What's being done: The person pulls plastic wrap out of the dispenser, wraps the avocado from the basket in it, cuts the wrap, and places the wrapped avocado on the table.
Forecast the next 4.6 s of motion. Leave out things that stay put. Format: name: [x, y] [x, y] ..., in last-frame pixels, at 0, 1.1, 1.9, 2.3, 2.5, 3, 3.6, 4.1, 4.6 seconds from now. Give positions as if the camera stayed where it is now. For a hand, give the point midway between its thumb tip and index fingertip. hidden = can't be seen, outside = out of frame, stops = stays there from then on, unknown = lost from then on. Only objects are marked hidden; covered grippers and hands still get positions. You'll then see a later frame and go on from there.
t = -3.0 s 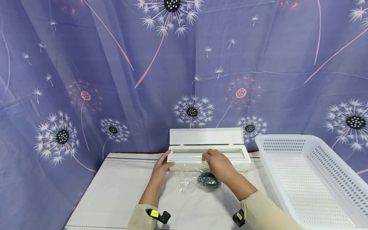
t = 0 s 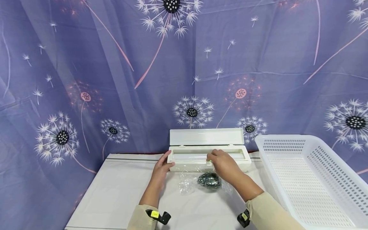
green sliding cutter: hidden [214, 161] [216, 161] [217, 161] [218, 161] [219, 161] stops
right hand: [213, 160] [216, 160] [218, 161] [220, 161] stops

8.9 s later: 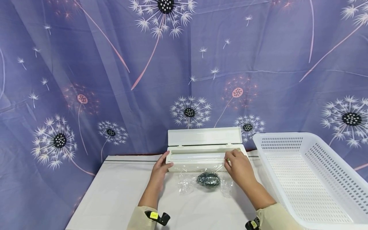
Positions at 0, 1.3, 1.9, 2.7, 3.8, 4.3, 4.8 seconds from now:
right hand: [228, 161] [230, 161] [231, 161] [233, 161] [239, 160] [240, 160] [242, 160]

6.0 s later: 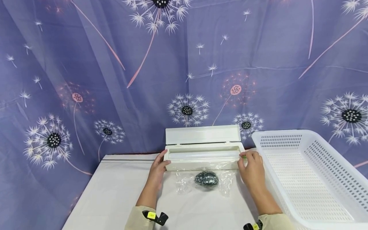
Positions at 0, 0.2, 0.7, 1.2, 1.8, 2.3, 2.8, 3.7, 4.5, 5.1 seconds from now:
left hand: [171, 155] [171, 155] [167, 152] [188, 161] [204, 177] [205, 177] [205, 177] [207, 180] [209, 180] [208, 183]
right hand: [243, 157] [239, 156] [222, 162] [214, 171] [211, 180] [211, 178] [211, 177] [210, 178] [208, 180] [209, 182]

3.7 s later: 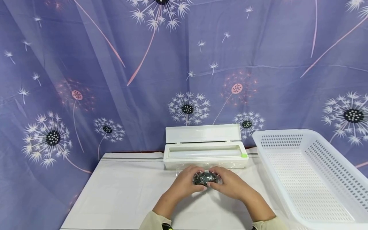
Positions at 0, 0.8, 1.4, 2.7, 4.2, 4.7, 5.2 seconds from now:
clear plastic wrap sheet: [205, 178] [206, 179] [203, 185] [204, 186] [200, 186] stops
right hand: [210, 178] [208, 179] [209, 182] [207, 182] [206, 169] [207, 167] [209, 164]

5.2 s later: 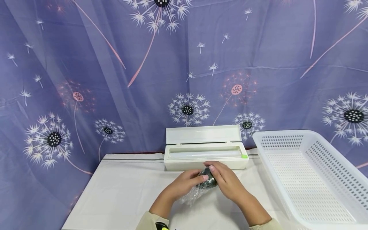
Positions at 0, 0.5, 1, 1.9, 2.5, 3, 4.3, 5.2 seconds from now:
clear plastic wrap sheet: [200, 186] [205, 181] [207, 178] [209, 175] [209, 173] [208, 175] [201, 178] [206, 175]
left hand: [210, 177] [211, 173] [213, 174] [211, 173] [212, 164] [208, 162] [200, 164] [204, 165]

